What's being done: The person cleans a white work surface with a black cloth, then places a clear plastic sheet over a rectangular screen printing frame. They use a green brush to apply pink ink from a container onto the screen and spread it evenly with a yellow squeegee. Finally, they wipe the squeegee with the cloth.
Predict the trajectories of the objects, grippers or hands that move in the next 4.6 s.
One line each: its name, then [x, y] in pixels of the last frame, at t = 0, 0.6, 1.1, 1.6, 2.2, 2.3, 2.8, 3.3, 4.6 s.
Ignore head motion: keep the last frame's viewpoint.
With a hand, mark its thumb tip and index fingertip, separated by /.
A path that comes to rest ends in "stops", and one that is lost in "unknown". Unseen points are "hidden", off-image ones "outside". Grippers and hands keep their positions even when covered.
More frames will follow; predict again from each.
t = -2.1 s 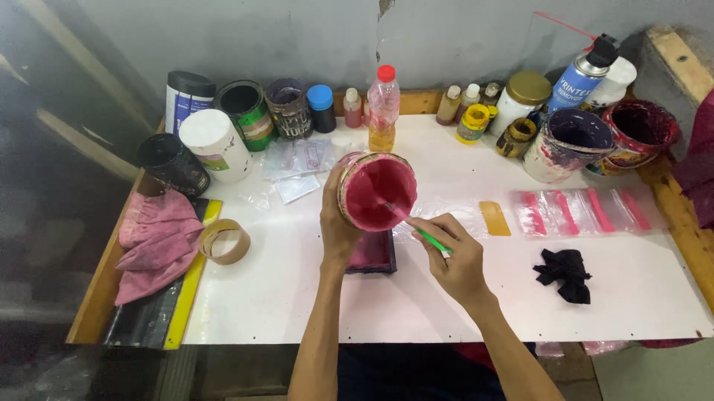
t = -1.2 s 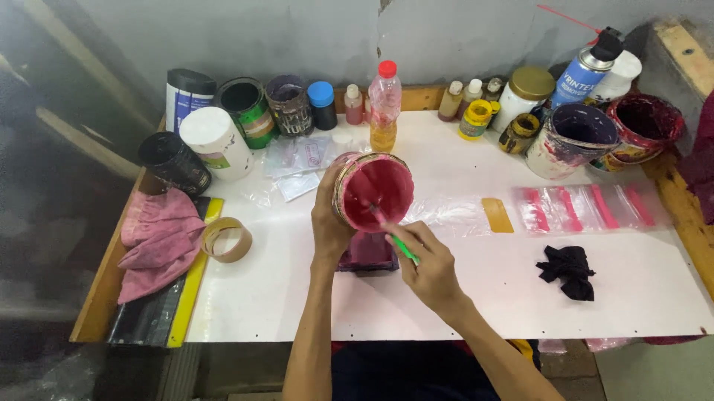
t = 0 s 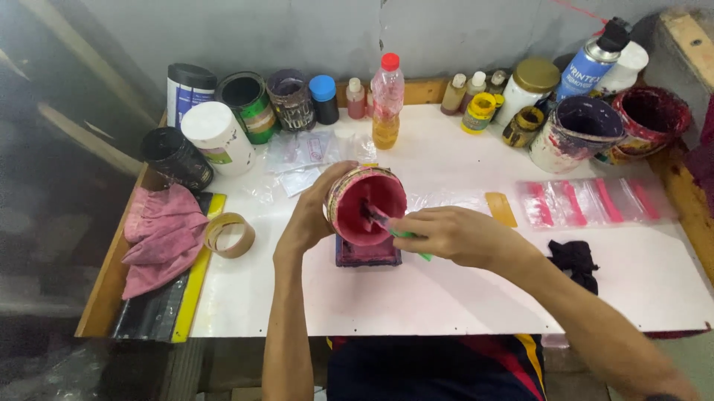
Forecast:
pink ink container: [365, 204] [358, 182] [347, 177] [345, 182] [345, 180] [343, 179] [338, 174] [299, 177] [298, 178]
green-handled spatula: [390, 225] [403, 201] [377, 199] [382, 201] [406, 194] [407, 191] [409, 183] [419, 180] [414, 188]
left hand: [362, 222]/[358, 166] [360, 196]/[339, 154] [359, 194]/[316, 152] [353, 194]/[315, 158] [348, 191]/[322, 157] [346, 191]/[321, 157] [348, 189]/[309, 153] [321, 196]/[266, 166] [320, 197]/[262, 169]
right hand: [414, 238]/[396, 244] [408, 206]/[402, 198] [387, 208]/[378, 195] [389, 205]/[383, 196] [424, 197]/[418, 191] [429, 194]/[423, 189] [432, 188]/[427, 182] [451, 185]/[449, 181] [441, 192]/[435, 189]

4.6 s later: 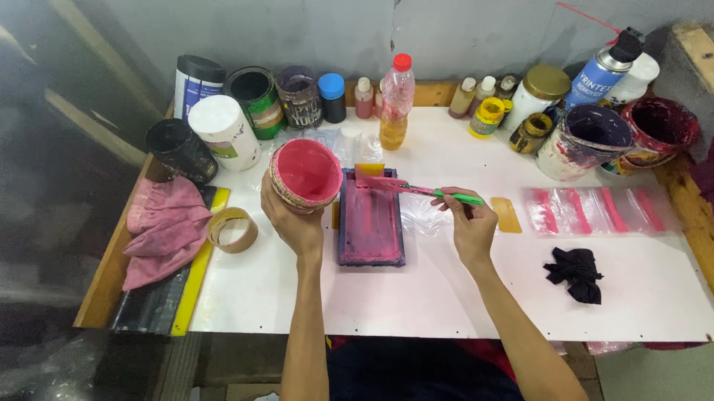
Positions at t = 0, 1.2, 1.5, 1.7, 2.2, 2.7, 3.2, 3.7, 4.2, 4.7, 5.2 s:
pink ink container: [305, 176] [314, 175] [314, 174] [314, 174] [314, 175] [314, 177] [314, 177] [342, 179] [352, 182] [341, 178] [309, 182]
left hand: [326, 196]/[269, 166] [336, 191]/[280, 163] [334, 193]/[279, 163] [336, 192]/[280, 164] [339, 190]/[279, 164] [339, 193]/[280, 166] [338, 192]/[280, 167] [352, 191]/[317, 159] [354, 188]/[329, 161] [353, 188]/[315, 161] [322, 198]/[277, 171]
right hand: [448, 195]/[443, 191] [440, 198]/[435, 196] [446, 199]/[440, 196] [450, 200]/[445, 199] [450, 202]/[445, 200] [446, 200]/[442, 199] [447, 199]/[443, 198] [445, 186]/[443, 182] [440, 192]/[435, 188] [453, 188]/[450, 184] [461, 189]/[459, 184]

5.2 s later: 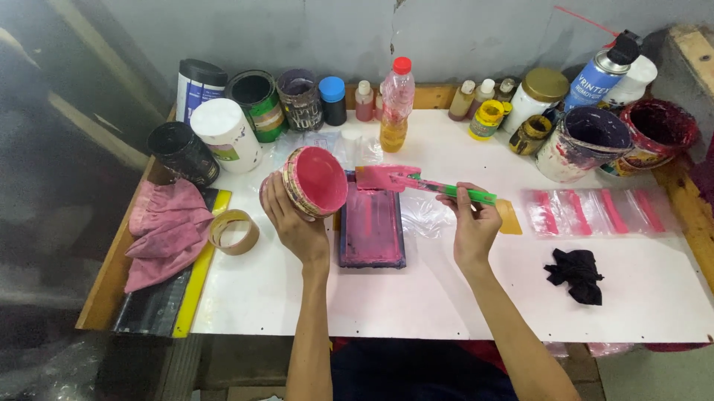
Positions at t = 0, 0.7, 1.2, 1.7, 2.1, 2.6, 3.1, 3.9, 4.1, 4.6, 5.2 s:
pink ink container: [310, 183] [317, 180] [318, 181] [322, 181] [377, 170] [459, 141] [451, 140] [448, 117] stops
green-handled spatula: [426, 185] [415, 192] [421, 193] [445, 182] [437, 175] [505, 136] [490, 135] [465, 115] stops
black cloth: [576, 274] [576, 274] [576, 274] [576, 274] [576, 274] [576, 274] [576, 274] [576, 274] [575, 267] [573, 275] [560, 259]
left hand: [322, 199]/[278, 173] [330, 199]/[283, 170] [335, 198]/[285, 171] [339, 198]/[289, 171] [395, 196]/[345, 159] [477, 177]/[430, 134] [470, 168]/[421, 135] [465, 211]/[454, 184] [521, 242]/[529, 228] [564, 262]/[572, 247] [549, 242]/[545, 231]
right hand: [461, 189]/[459, 185] [440, 192]/[436, 191] [452, 196]/[447, 195] [480, 188]/[477, 184] [458, 176]/[463, 166] [496, 214]/[517, 181] [469, 186]/[467, 168] [543, 256]/[560, 239] [558, 277]/[575, 264] [561, 272]/[573, 261] [549, 259]/[566, 255]

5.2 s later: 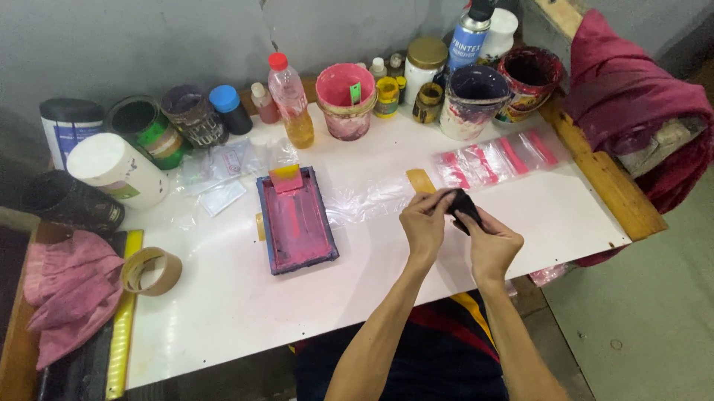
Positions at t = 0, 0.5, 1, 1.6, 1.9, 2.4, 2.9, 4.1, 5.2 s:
black cloth: [462, 209] [440, 194] [406, 179] [439, 208] [457, 213] [494, 217] stops
small yellow squeegee: [287, 178] [287, 178] [287, 178] [287, 178] [287, 178] [287, 178] [289, 178] [281, 187] [304, 243]
left hand: [454, 196]/[448, 187] [446, 190]/[436, 178] [414, 180]/[401, 164] [438, 201]/[436, 188] [445, 200]/[448, 196] [320, 201]/[315, 190] [262, 223]/[256, 217] [261, 222]/[259, 219] [263, 220]/[260, 224]
right hand: [456, 212]/[469, 203] [475, 202]/[458, 187] [497, 207]/[461, 188] [449, 218]/[436, 206] [452, 221]/[466, 192] [397, 198]/[392, 195] [285, 173]/[286, 167] [284, 183]/[281, 184] [313, 240]/[302, 243]

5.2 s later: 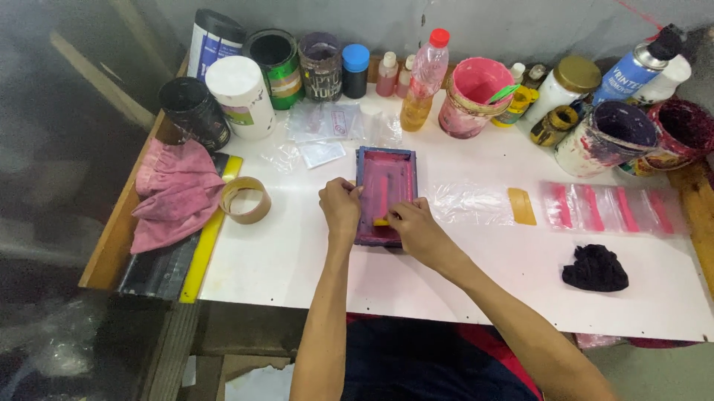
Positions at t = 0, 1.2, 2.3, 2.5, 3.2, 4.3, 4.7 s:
small yellow squeegee: [386, 224] [386, 176] [381, 161] [381, 181] [398, 174] [388, 224] [387, 157]
right hand: [398, 224]/[385, 223] [394, 175]/[388, 177] [385, 161]/[382, 162] [385, 181]/[385, 181] [396, 177]/[394, 175] [396, 224]/[393, 227] [389, 158]/[384, 155]

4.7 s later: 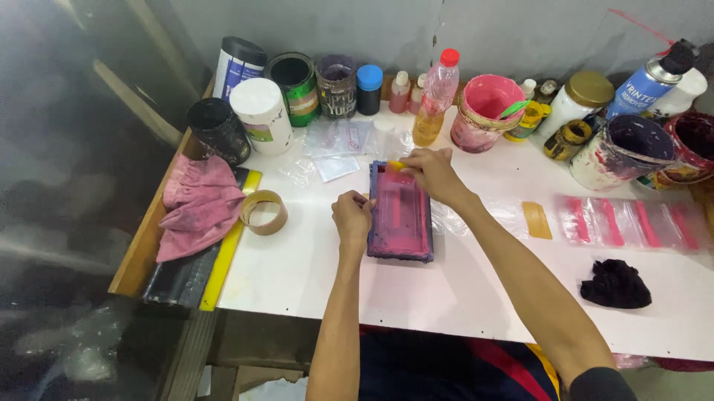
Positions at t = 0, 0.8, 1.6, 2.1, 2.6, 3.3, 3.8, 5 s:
small yellow squeegee: [399, 170] [401, 170] [404, 168] [404, 168] [393, 157] [446, 154] [459, 183] [435, 177]
rectangular screen printing frame: [399, 212] [399, 212] [403, 212] [404, 210] [396, 199] [456, 200] [467, 225] [442, 215]
left hand: [374, 202]/[368, 204] [375, 202]/[370, 205] [379, 203]/[371, 206] [378, 198]/[375, 205] [370, 191]/[364, 197] [422, 189]/[415, 193] [443, 214]/[436, 214] [385, 216]/[387, 199]
right hand: [401, 171]/[397, 169] [406, 164]/[401, 156] [439, 223]/[432, 208] [441, 225]/[434, 209] [435, 223]/[431, 207] [498, 203]/[496, 196] [493, 232]/[499, 225] [468, 222]/[472, 216]

